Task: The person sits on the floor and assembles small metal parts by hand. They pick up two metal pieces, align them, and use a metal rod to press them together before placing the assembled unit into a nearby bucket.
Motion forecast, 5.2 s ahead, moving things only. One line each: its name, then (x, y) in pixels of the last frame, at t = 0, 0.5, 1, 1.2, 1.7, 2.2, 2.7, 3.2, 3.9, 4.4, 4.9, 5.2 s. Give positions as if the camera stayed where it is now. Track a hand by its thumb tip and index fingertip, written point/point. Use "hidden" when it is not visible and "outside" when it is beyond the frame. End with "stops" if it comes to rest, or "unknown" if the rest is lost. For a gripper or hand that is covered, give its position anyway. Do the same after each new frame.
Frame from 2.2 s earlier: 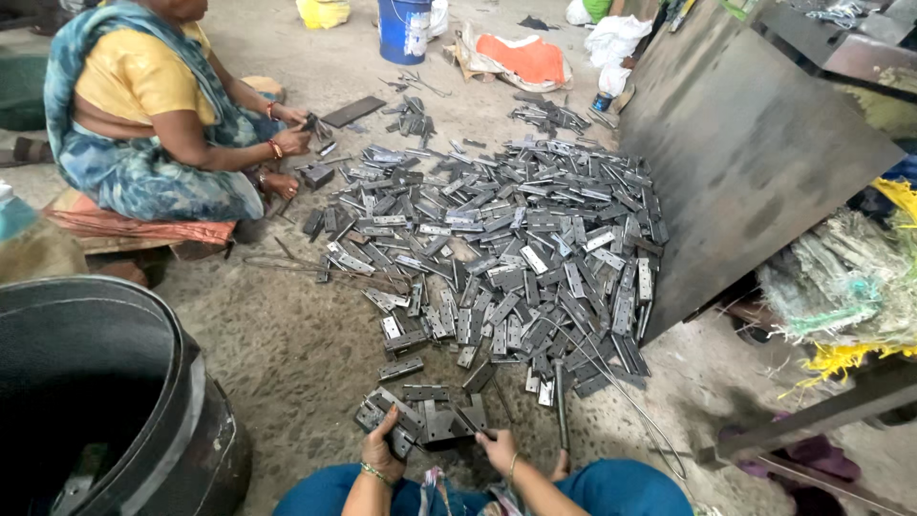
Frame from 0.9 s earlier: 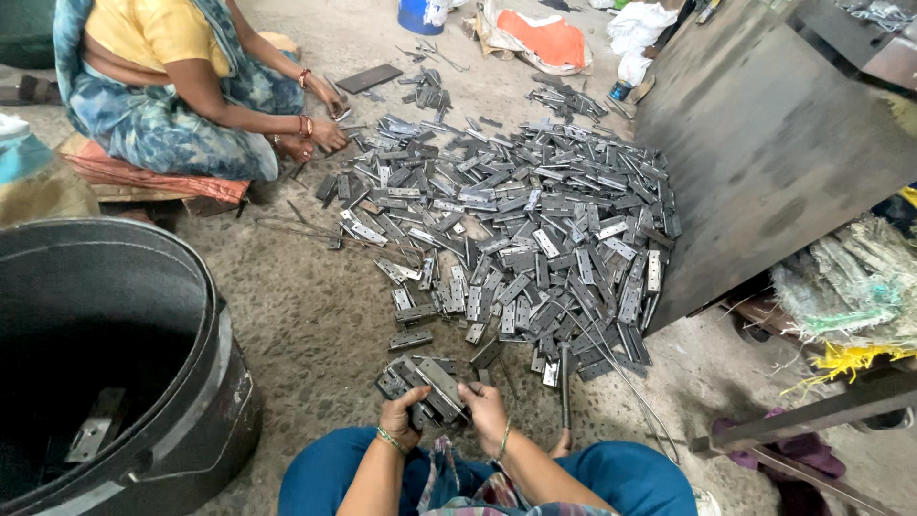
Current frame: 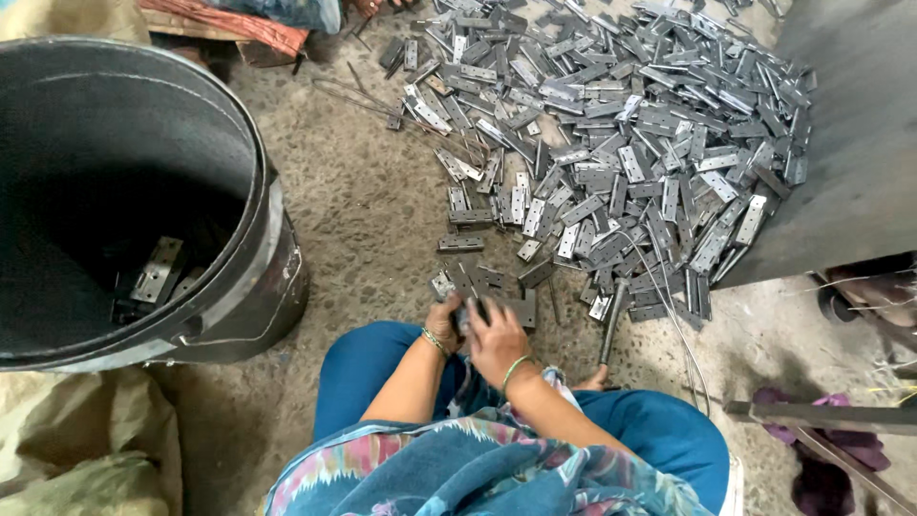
stack of metal hinges: (461, 297) (476, 304) (518, 324) (514, 306) (507, 319) (487, 295) (509, 313) (508, 315) (513, 316) stops
thick metal rod: (612, 324) (612, 324) (612, 324) (612, 324) (612, 324) (620, 319) (616, 276) (548, 295) (575, 313) (521, 309) (524, 314) (628, 346)
left hand: (461, 291)/(464, 289) (482, 315)/(486, 311) (535, 336)/(529, 330) (525, 322)/(516, 301) (514, 329)/(508, 297) (504, 316)/(492, 283) (513, 329)/(509, 296) stops
right hand: (469, 327)/(474, 305) (495, 328)/(503, 306) (534, 353)/(530, 332) (520, 339)/(530, 302) (526, 339)/(526, 305) (605, 348)/(615, 349) (619, 301)/(608, 306) (559, 339)/(557, 338) (560, 339)/(562, 334) (545, 333)/(550, 329) (531, 336)/(536, 346) (589, 349)/(579, 336)

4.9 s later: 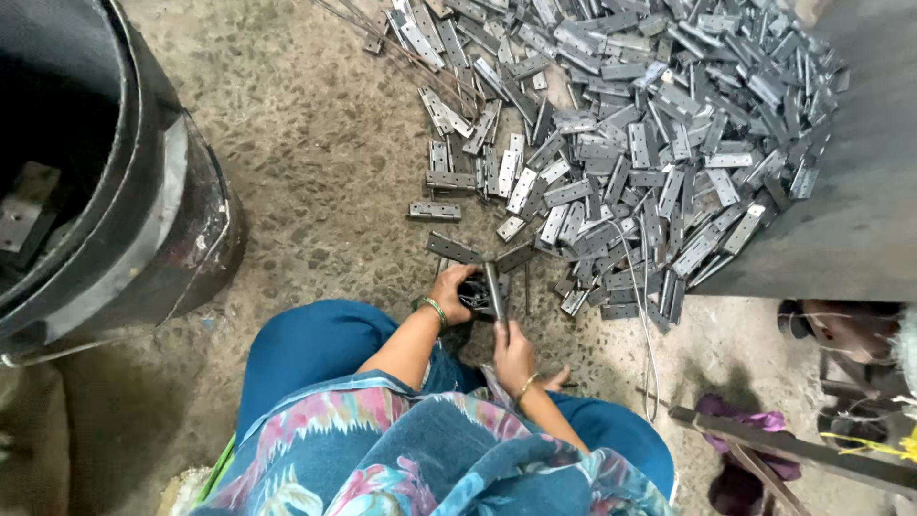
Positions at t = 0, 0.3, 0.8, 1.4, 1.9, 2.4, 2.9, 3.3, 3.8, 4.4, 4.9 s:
thick metal rod: (496, 298) (607, 363) (564, 316) (494, 296) (494, 286) (504, 277) (496, 289) (507, 301) (499, 293) (529, 277) (559, 306)
right hand: (498, 320)/(500, 329) (561, 353)/(552, 335) (534, 340)/(554, 329) (499, 316)/(505, 322) (500, 310)/(496, 325) (513, 308)/(503, 321) (505, 324)/(496, 339) (509, 323)/(512, 327) (502, 315)/(505, 323) (531, 309)/(532, 309) (488, 285)/(494, 268)

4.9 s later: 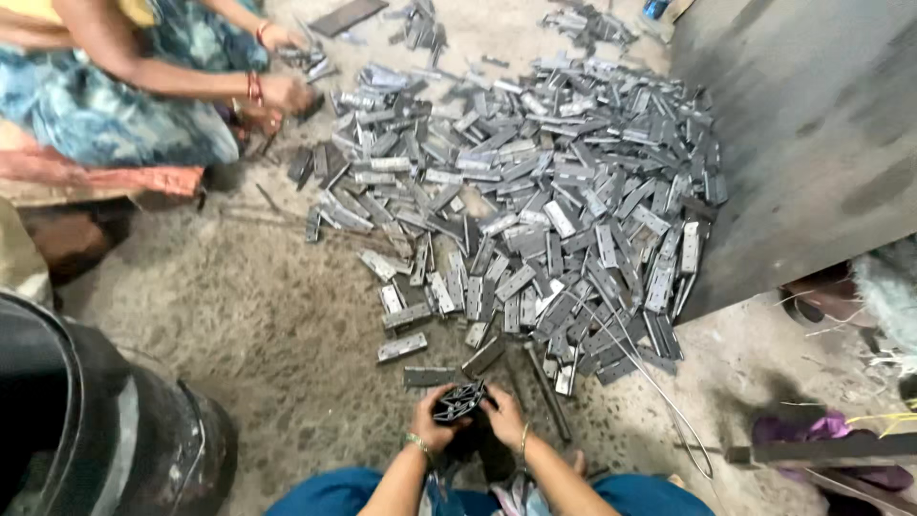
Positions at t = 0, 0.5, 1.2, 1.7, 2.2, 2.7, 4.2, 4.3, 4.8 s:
stack of metal hinges: (458, 403) (440, 413) outside outside outside outside hidden hidden hidden
large black bucket: (93, 423) (93, 423) (93, 423) (93, 423) outside outside (104, 355) stops
stack of metal hinges: hidden hidden hidden hidden hidden hidden (559, 295) (560, 297) (568, 325)
left hand: (471, 420)/(458, 384) (427, 424)/(432, 401) outside outside (147, 442)/(69, 419) (139, 486)/(88, 448) (414, 395)/(405, 376) (416, 390)/(408, 372) (420, 383)/(414, 367)
right hand: (474, 396)/(474, 376) (507, 393)/(507, 371) (497, 389)/(496, 367) (500, 412)/(501, 389) (501, 400)/(502, 390) (459, 365)/(462, 356) (542, 296)/(566, 301) (543, 298)/(568, 302) (560, 330)/(570, 335)

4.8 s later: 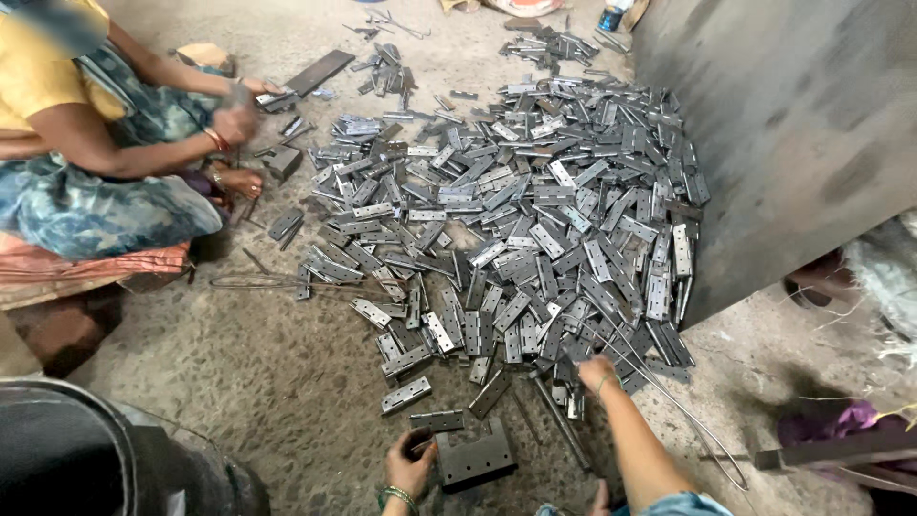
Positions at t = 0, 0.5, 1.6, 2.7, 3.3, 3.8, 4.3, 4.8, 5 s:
stack of metal hinges: (580, 351) (495, 444) (443, 462) (391, 437) (388, 435) (390, 458) (407, 479) (425, 488) (422, 488)
steel hinge: (490, 394) (490, 394) (490, 394) (489, 390) (490, 377) (488, 447) (503, 450) (495, 455) (489, 452)
left hand: (438, 439)/(429, 422) (447, 452)/(439, 438) (453, 470)/(443, 453) (393, 424)/(390, 421) (387, 424)/(388, 416) (386, 441)/(391, 430) (408, 463)/(416, 453) (433, 474)/(436, 462) (444, 482)/(436, 467)
right hand: (573, 358)/(584, 361) (497, 440)/(490, 442) (469, 485)/(467, 463) (512, 409)/(484, 383) (497, 389)/(491, 368) (497, 444)/(484, 449) (493, 458)/(490, 453) (489, 454)/(490, 446) (487, 462)/(485, 461)

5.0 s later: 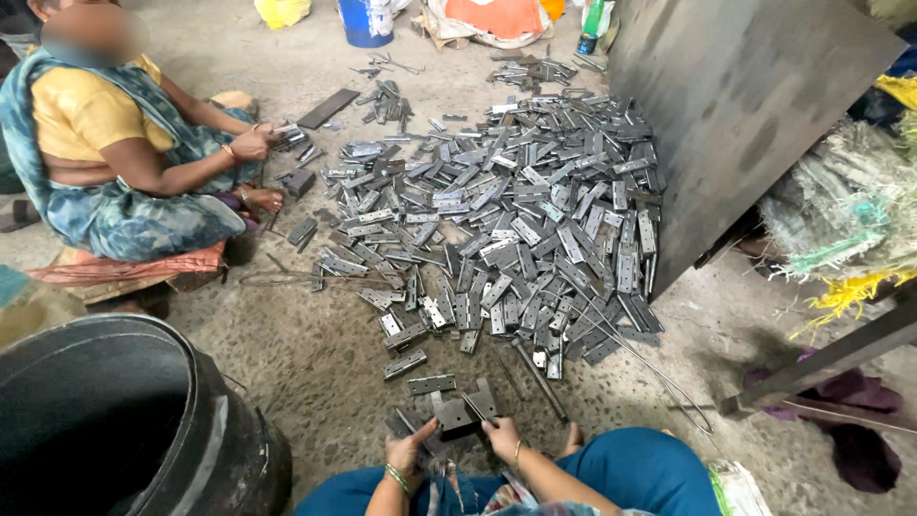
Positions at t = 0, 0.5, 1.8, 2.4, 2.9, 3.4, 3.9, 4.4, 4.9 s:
stack of metal hinges: (415, 431) (418, 426) (421, 422) (370, 415) (385, 409) (385, 414) (416, 411) (422, 417) (390, 409)
steel hinge: (476, 409) (442, 421) hidden hidden hidden hidden hidden hidden hidden
steel hinge: (431, 384) (431, 384) (431, 384) (429, 390) (457, 361) (472, 389) (438, 401) (443, 409) hidden
left hand: (433, 426)/(427, 416) (444, 429)/(430, 417) (430, 417)/(426, 407) (375, 401)/(374, 400) (387, 397)/(387, 392) (391, 404)/(386, 400) (429, 409)/(423, 406) (436, 418)/(428, 406) (397, 401)/(396, 396)
right hand: (473, 416)/(473, 419) (457, 434)/(453, 424) (484, 377)/(489, 368) (452, 393)/(438, 381) (466, 379)/(466, 360) (484, 413)/(480, 414) (455, 410)/(457, 399) (468, 408)/(460, 420) (419, 412)/(415, 386)

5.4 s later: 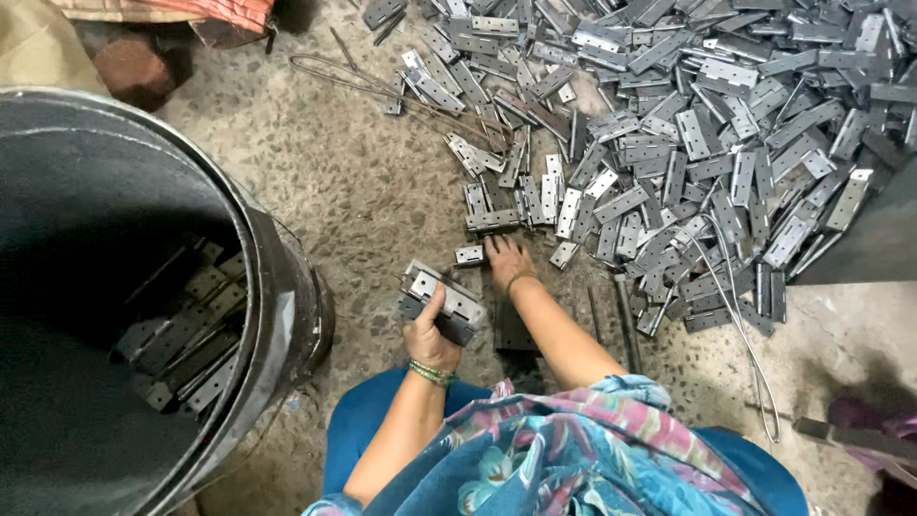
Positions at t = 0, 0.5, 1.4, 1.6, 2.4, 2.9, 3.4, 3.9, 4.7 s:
stack of metal hinges: (440, 301) (440, 306) (452, 326) (467, 343) (498, 357) (496, 335) (471, 296) (463, 292) (471, 291)
steel hinge: (477, 254) (483, 266) (546, 334) (532, 327) (516, 339) (525, 331) hidden hidden hidden
steel hinge: hidden hidden hidden hidden hidden (522, 201) (522, 201) (521, 197) (560, 233)
left hand: (438, 289)/(433, 281) (439, 291)/(433, 284) (453, 315)/(451, 305) (480, 340)/(472, 325) (517, 365)/(508, 341) (515, 343)/(501, 320) (472, 293)/(472, 281) (466, 283)/(468, 270) (473, 284)/(473, 276)
right hand: (499, 272)/(488, 238) (504, 285)/(496, 266) (547, 340)/(544, 337) (541, 348)/(542, 337) (533, 353)/(531, 349) (551, 339)/(541, 336) (528, 238)/(528, 230) (515, 216)/(517, 206) (555, 246)/(563, 225)

